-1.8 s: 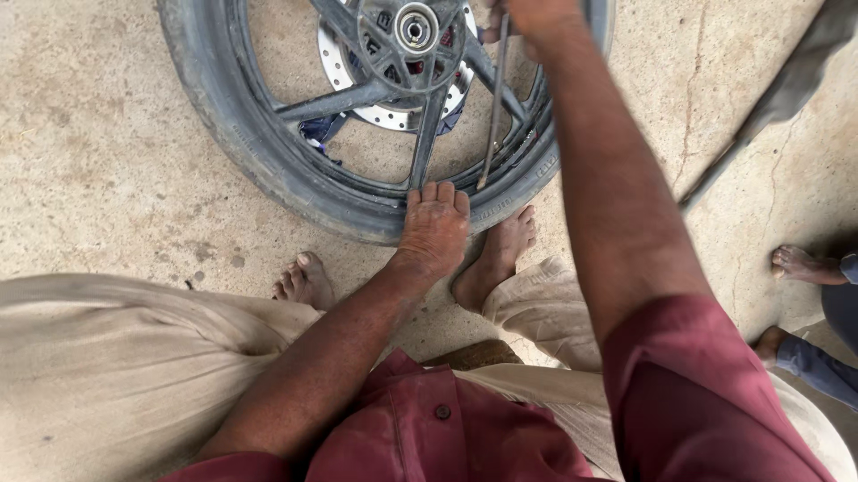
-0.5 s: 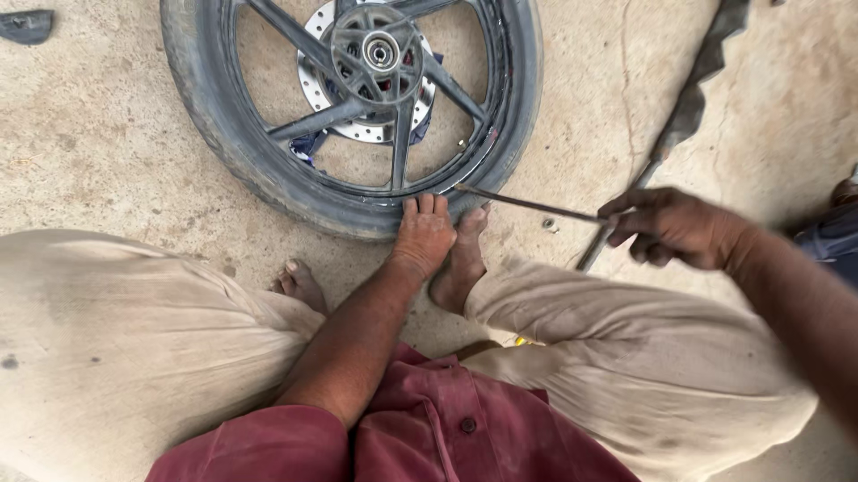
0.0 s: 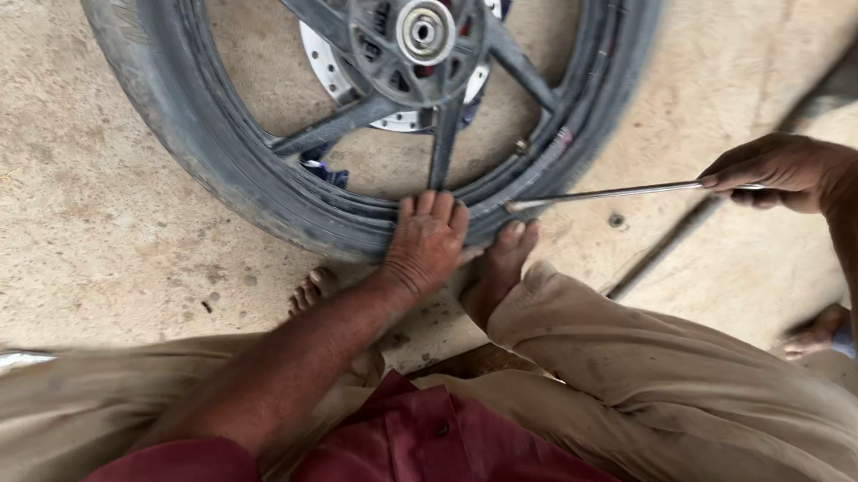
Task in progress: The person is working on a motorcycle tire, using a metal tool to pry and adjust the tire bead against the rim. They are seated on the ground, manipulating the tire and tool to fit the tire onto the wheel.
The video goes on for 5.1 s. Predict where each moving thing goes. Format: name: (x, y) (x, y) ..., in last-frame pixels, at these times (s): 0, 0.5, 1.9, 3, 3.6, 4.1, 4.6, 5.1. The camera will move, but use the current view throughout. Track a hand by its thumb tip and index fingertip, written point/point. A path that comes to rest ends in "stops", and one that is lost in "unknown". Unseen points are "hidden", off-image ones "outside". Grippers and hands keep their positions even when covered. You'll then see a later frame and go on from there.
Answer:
metal tire lever: (630, 191) (537, 106) (426, 127) (234, 218) (365, 81) (410, 119) (317, 142) (135, 303)
motorcycle wheel with tire: (416, 37) (403, 44) (397, 50) (404, 48) (415, 31) (426, 27) (431, 22) (414, 26)
left hand: (472, 257)/(454, 214) (303, 244)/(295, 209) (386, 257)/(384, 240) (455, 230)/(400, 200) (455, 226)/(401, 192) (461, 222)/(405, 190) stops
right hand: (706, 186)/(704, 190) (590, 78)/(583, 82) (483, 85)/(480, 88) (74, 412)/(87, 403) (393, 97)/(394, 71) (494, 87)/(487, 98) (380, 134)/(358, 123) outside/(5, 426)

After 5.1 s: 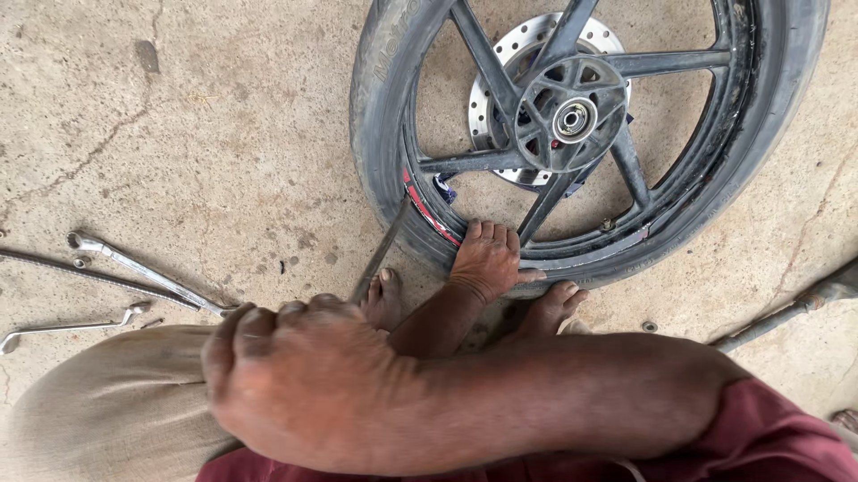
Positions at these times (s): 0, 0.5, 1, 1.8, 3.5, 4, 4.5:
metal tire lever: (375, 261) (324, 265) (295, 247) hidden hidden hidden outside
motorcycle wheel with tire: (572, 119) (570, 113) (574, 118) (600, 136) (608, 107) (601, 105) (598, 96)
left hand: (542, 281)/(501, 239) (543, 278)/(503, 236) (543, 281)/(507, 239) (518, 287)/(497, 235) (524, 286)/(494, 233) (534, 267)/(530, 213) (528, 275)/(509, 216)
right hand: (244, 368)/(255, 317) (168, 339)/(187, 296) (129, 293)/(167, 307) unknown

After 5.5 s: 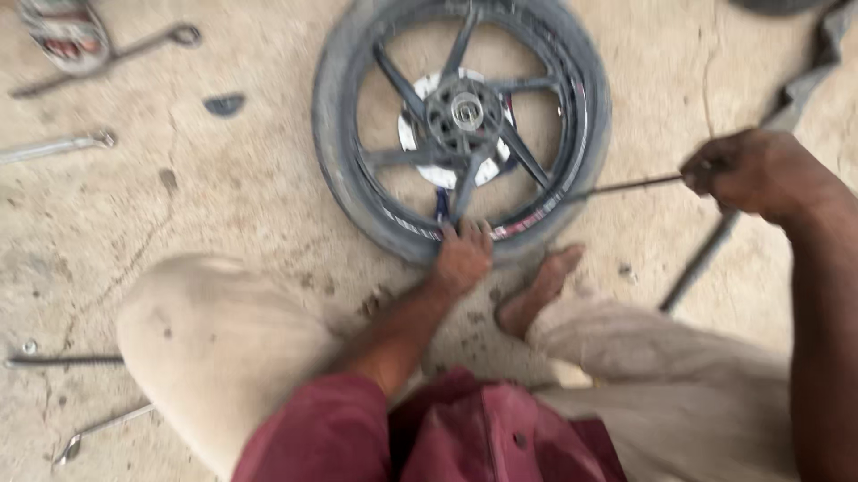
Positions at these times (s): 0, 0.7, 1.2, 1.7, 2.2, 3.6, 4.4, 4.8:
metal tire lever: (637, 183) (466, 159) (458, 177) (458, 174) (474, 160) (462, 178) (357, 208) (305, 226)
motorcycle wheel with tire: (464, 112) (450, 106) (444, 114) (446, 111) (447, 113) (450, 115) (437, 89) (470, 107)
left hand: (482, 249)/(484, 222) (342, 179)/(358, 167) (325, 209)/(335, 193) (331, 193)/(341, 190) (332, 194)/(334, 193) (329, 194)/(343, 194) (378, 114)/(366, 75) (413, 272)/(406, 266)
right hand: (702, 172)/(699, 165) (517, 152)/(517, 156) (504, 154)/(504, 160) (497, 152)/(498, 157) (515, 150)/(520, 156) (505, 162)/(506, 167) (292, 272)/(294, 251) (180, 255)/(188, 257)

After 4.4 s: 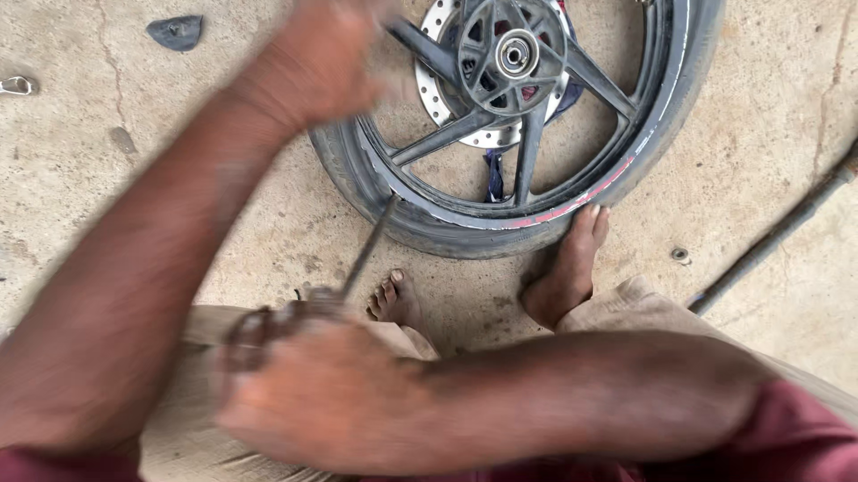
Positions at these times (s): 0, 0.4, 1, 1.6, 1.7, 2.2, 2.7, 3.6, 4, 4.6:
metal tire lever: (365, 254) (302, 217) (853, 186) (747, 184) (756, 183) (546, 165) (506, 170) (518, 173) (511, 180) (457, 234)
motorcycle wheel with tire: (515, 56) (553, 71) (509, 65) (493, 82) (501, 86) (496, 96) (504, 96) (500, 95) (509, 104) (520, 114)
left hand: (415, 88)/(404, 14) (433, 450)/(425, 399) (517, 248)/(484, 211) (542, 256)/(518, 234) (488, 227)/(477, 207) (318, 169)/(362, 147) (320, 182)/(354, 168) (342, 218)/(358, 207) (360, 219)/(366, 217) (373, 215)/(368, 216)
right hand: (257, 362)/(264, 326) (128, 259)/(141, 256) outside (821, 165)/(806, 131) (819, 197)/(819, 180) (624, 157)/(620, 162) (581, 157)/(573, 159) (586, 153)/(582, 158) (575, 156)/(574, 162) (483, 375)/(460, 330)

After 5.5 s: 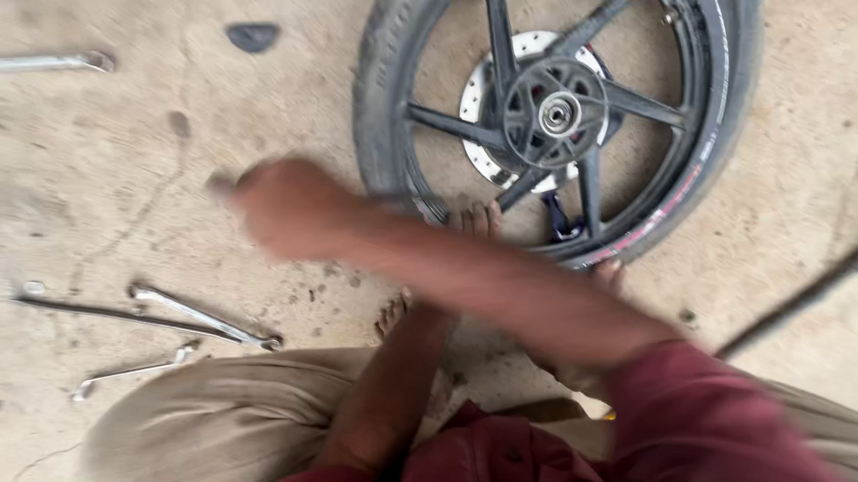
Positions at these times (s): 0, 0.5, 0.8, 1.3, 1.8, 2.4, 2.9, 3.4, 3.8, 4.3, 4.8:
metal tire lever: (369, 201) (547, 175) (529, 172) (517, 169) (354, 224) (540, 305) (733, 389) (766, 259) (730, 252) (592, 214) (531, 211)
motorcycle wheel with tire: (556, 114) (556, 112) (556, 112) (556, 98) (545, 120) (556, 117) (537, 130) (527, 124) (537, 137) stops
left hand: (513, 260)/(501, 205) (522, 279)/(489, 204) (520, 276)/(486, 203) (508, 278)/(488, 199) (464, 269)/(439, 212) (465, 273)/(450, 211) (536, 303)/(488, 252) (433, 286)/(442, 223) (386, 223)/(411, 217) (405, 240)/(429, 214) (404, 245)/(406, 238)
right hand: (244, 205)/(221, 182) (620, 182)/(617, 201) (594, 175)/(582, 190) (593, 179)/(579, 171) (226, 293)/(242, 274) (100, 45)/(82, 19) (847, 298)/(833, 292) (812, 280)/(819, 259) (785, 250)/(787, 250) (680, 213)/(671, 213) (578, 202)/(579, 206)

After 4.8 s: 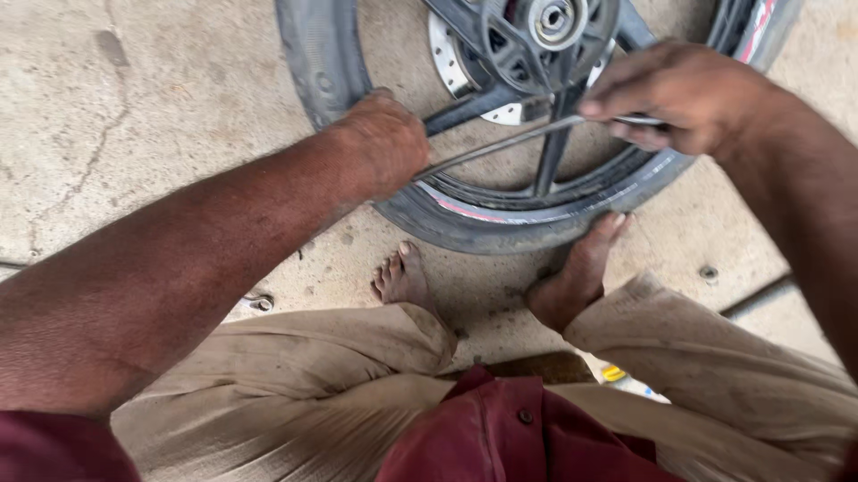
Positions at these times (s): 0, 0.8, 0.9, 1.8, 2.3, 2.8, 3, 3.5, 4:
metal tire lever: (536, 133) (544, 129) (535, 124) (260, 230) (515, 128) (515, 93) (516, 92) (476, 95) (355, 230)
motorcycle wheel with tire: (550, 23) (549, 45) (543, 40) (544, 15) (543, 30) (547, 18) (548, 17) outside (554, 29)
left hand: (379, 185)/(382, 177) (510, 242)/(461, 193) (511, 246)/(467, 194) (510, 238)/(471, 190) (514, 242)/(476, 192) (514, 240)/(474, 193) (517, 239)/(477, 192) (518, 234)/(482, 189) (466, 214)/(452, 116)
right hand: (597, 116)/(598, 122) (616, 94)/(618, 102) (594, 98)/(596, 106) (106, 299)/(112, 287) (599, 69)/(605, 76) (613, 67)/(614, 72) (615, 64)/(617, 71) (587, 61)/(559, 57) (354, 286)/(334, 270)

